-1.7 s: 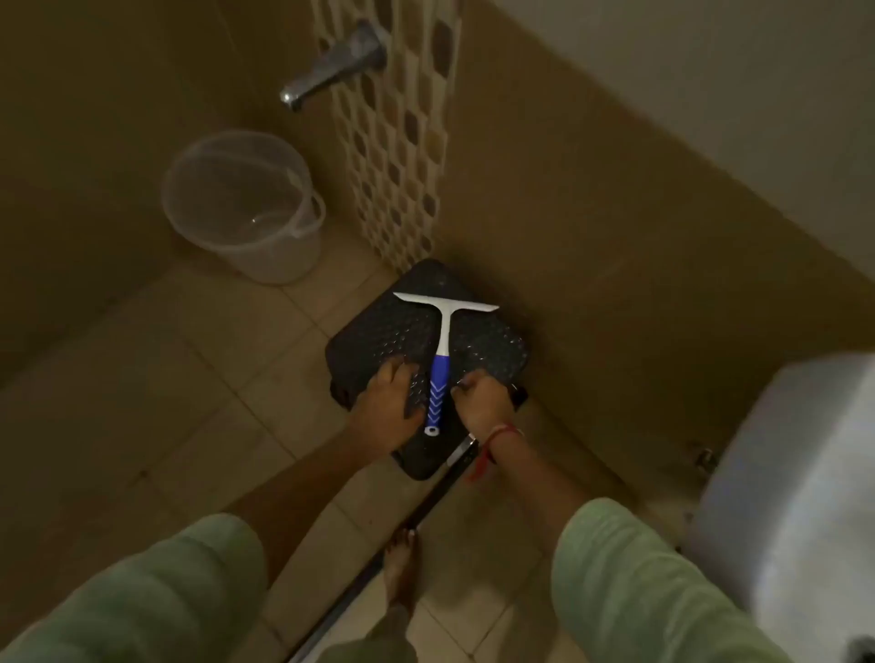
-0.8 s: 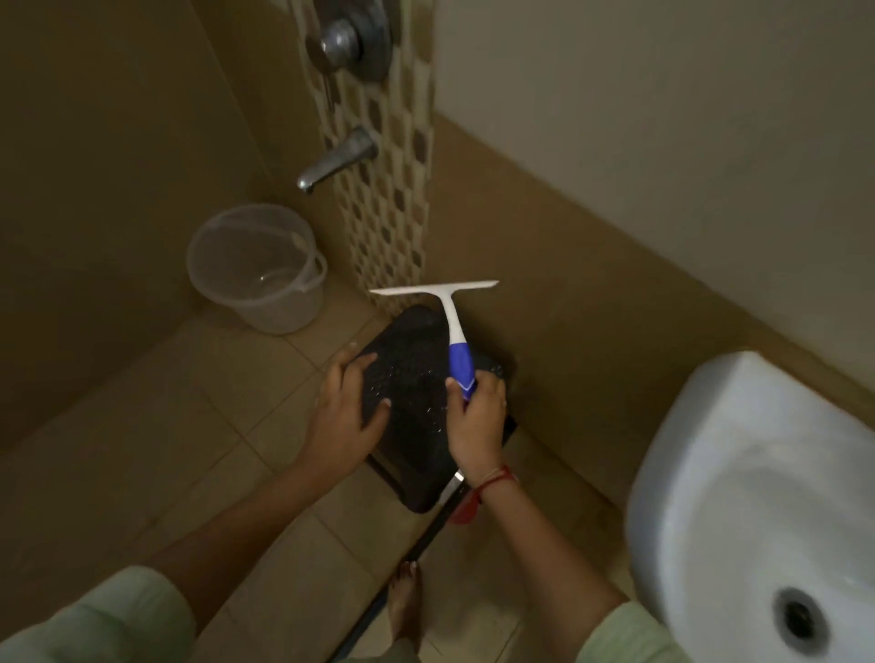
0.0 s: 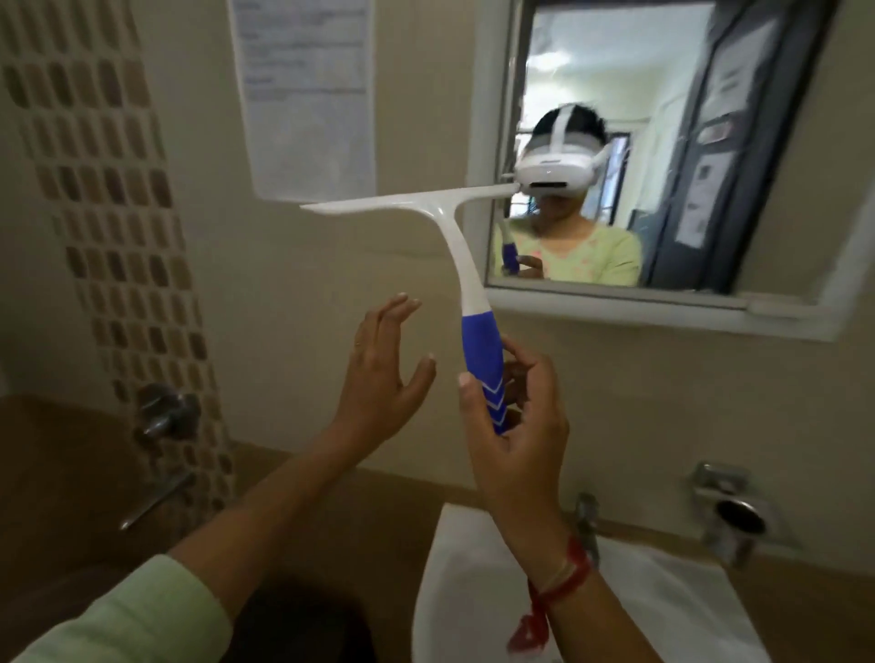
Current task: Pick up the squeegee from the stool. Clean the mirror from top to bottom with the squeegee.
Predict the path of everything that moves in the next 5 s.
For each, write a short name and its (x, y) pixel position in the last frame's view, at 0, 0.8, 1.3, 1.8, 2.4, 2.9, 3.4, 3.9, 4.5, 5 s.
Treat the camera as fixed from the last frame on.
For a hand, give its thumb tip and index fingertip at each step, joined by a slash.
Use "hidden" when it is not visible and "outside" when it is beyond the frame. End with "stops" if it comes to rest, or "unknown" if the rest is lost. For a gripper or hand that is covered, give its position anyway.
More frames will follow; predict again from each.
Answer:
white squeegee with blue handle: (474, 303) outside outside outside outside outside outside outside outside outside
left hand: (431, 354)/(414, 303) (496, 99)/(481, 33) (506, 31)/outside (489, 43)/outside (491, 49)/outside (493, 49)/outside stops
right hand: (463, 375)/(492, 341) (656, 32)/outside outside outside outside outside outside (592, 28)/outside (599, 38)/outside (578, 63)/outside

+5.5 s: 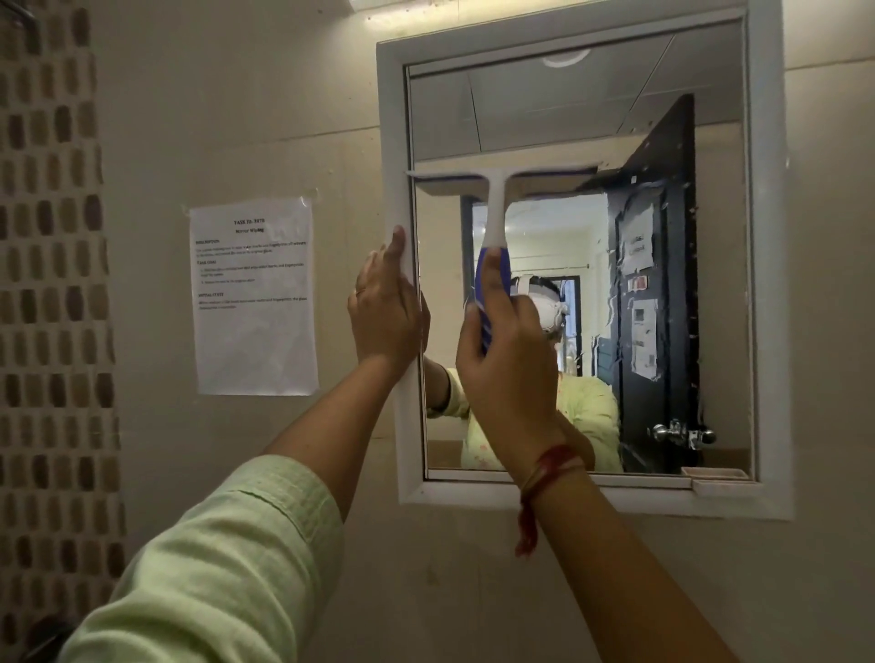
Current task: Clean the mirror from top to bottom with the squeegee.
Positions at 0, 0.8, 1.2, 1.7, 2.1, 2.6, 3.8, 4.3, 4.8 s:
white squeegee with blue handle: (495, 242) (495, 315) (493, 310) (489, 309) (493, 301) (499, 333) (503, 429) (504, 454) (509, 470)
left hand: (402, 270)/(394, 232) (401, 281)/(394, 226) (404, 342)/(394, 222) (402, 350)/(394, 222) (404, 352)/(395, 224) stops
right hand: (469, 306)/(506, 243) (465, 380)/(497, 323) (463, 374)/(503, 316) (460, 374)/(489, 317) (466, 367)/(502, 307) (473, 404)/(509, 342) (478, 507)/(506, 444) (480, 533)/(511, 465) (487, 548)/(513, 481)

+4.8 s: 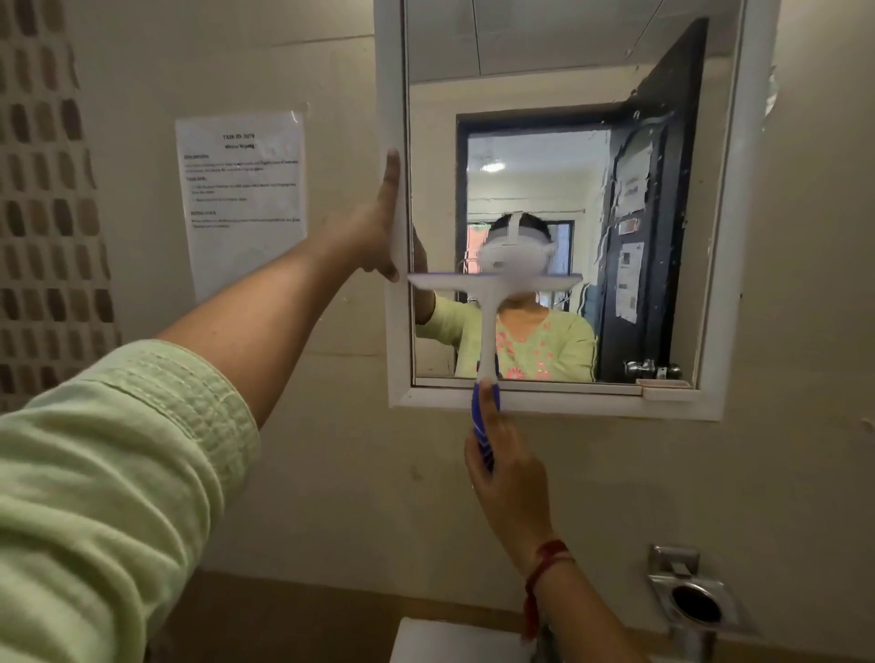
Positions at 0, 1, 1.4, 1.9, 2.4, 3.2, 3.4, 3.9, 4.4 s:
white squeegee with blue handle: (487, 373) (482, 379) (486, 360) (485, 378) (490, 414) (485, 477) (498, 416) (609, 48) (589, 2)
right hand: (465, 437)/(489, 381) (457, 444)/(485, 386) (464, 425)/(492, 363) (463, 443)/(493, 383) (469, 482)/(497, 418) (458, 550)/(492, 482) (469, 491)/(510, 422) (588, 132)/(645, 49) (571, 76)/outside

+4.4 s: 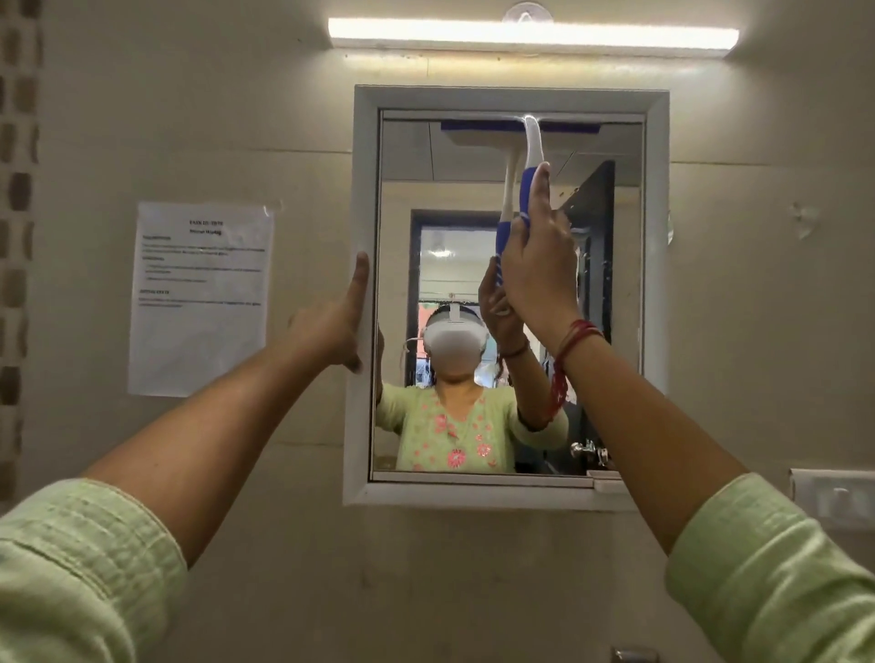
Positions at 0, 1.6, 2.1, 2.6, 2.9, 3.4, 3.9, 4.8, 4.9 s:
white squeegee with blue handle: (535, 163) (533, 298) (515, 338) (529, 354) (514, 391) (523, 438) (517, 479) (521, 562) (522, 543)
left hand: (362, 365)/(357, 249) (368, 356)/(363, 246) (366, 359)/(357, 252) (379, 341)/(353, 256) (369, 354)/(357, 259) (380, 348)/(354, 258) (365, 372)/(356, 261) (373, 369)/(354, 256) (374, 369)/(355, 256)
right hand: (522, 213)/(551, 162) (518, 352)/(553, 299) (494, 393)/(526, 344) (507, 406)/(541, 360) (496, 443)/(530, 398) (506, 498)/(535, 448) (499, 538)/(524, 491) (497, 623)/(520, 577) (497, 602)/(524, 555)

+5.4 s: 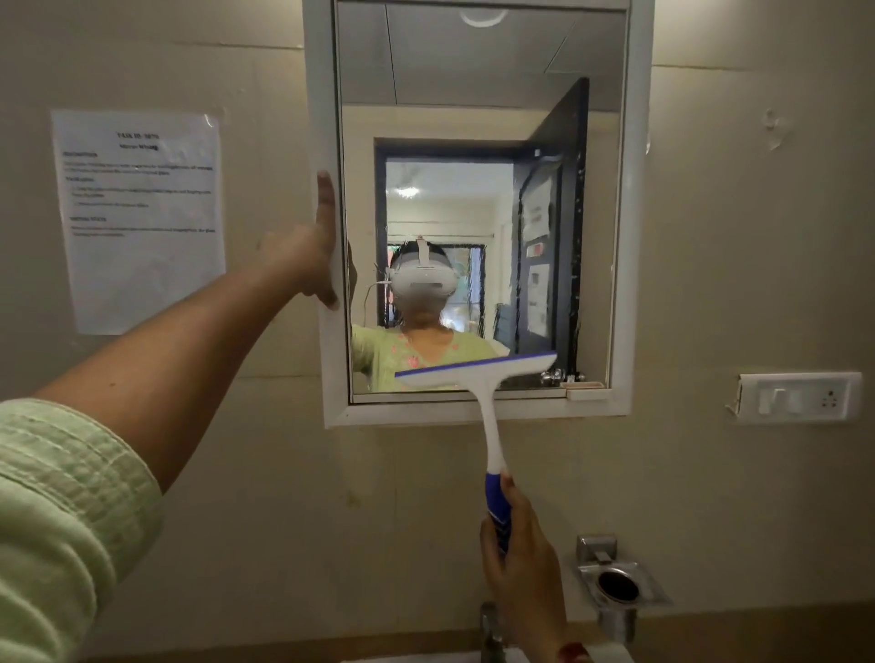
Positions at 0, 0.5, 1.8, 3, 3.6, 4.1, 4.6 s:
white squeegee with blue handle: (495, 463) (518, 472) (532, 354) (578, 131) (575, 168) (568, 210) (569, 250)
right hand: (478, 522)/(499, 474) (496, 530)/(516, 484) (511, 419)/(535, 370) (561, 190)/(586, 140) (559, 228)/(587, 180) (548, 267)/(581, 220) (545, 307)/(577, 262)

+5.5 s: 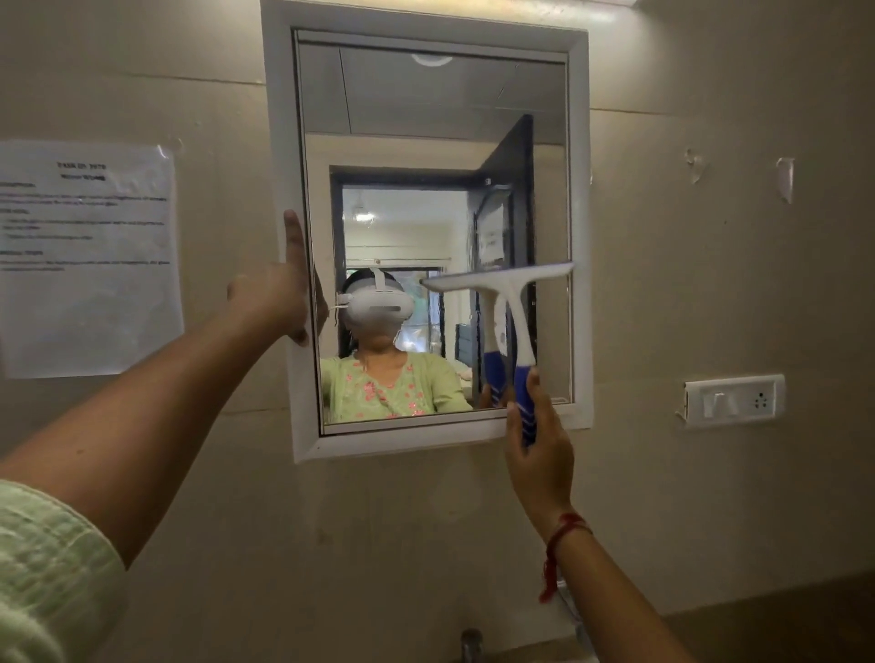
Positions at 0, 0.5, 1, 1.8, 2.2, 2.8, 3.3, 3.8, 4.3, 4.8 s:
white squeegee with blue handle: (525, 358) (520, 377) (529, 393) (525, 407) (516, 470) (529, 464) (528, 473) (527, 482) (521, 491) (507, 505)
left hand: (309, 340)/(285, 210) (312, 324)/(285, 210) (309, 319)/(286, 210) (310, 324)/(284, 215) (310, 323)/(284, 215) (313, 322)/(286, 217) (313, 329)/(285, 216) (316, 325)/(285, 215) (315, 334)/(288, 218) (310, 328)/(286, 217)
right hand: (509, 411)/(533, 370) (505, 431)/(526, 390) (513, 447)/(535, 405) (510, 465)/(530, 421) (498, 530)/(513, 481) (513, 522)/(528, 476) (511, 534)/(527, 487) (513, 544)/(527, 496) (508, 557)/(520, 505) (495, 573)/(503, 524)

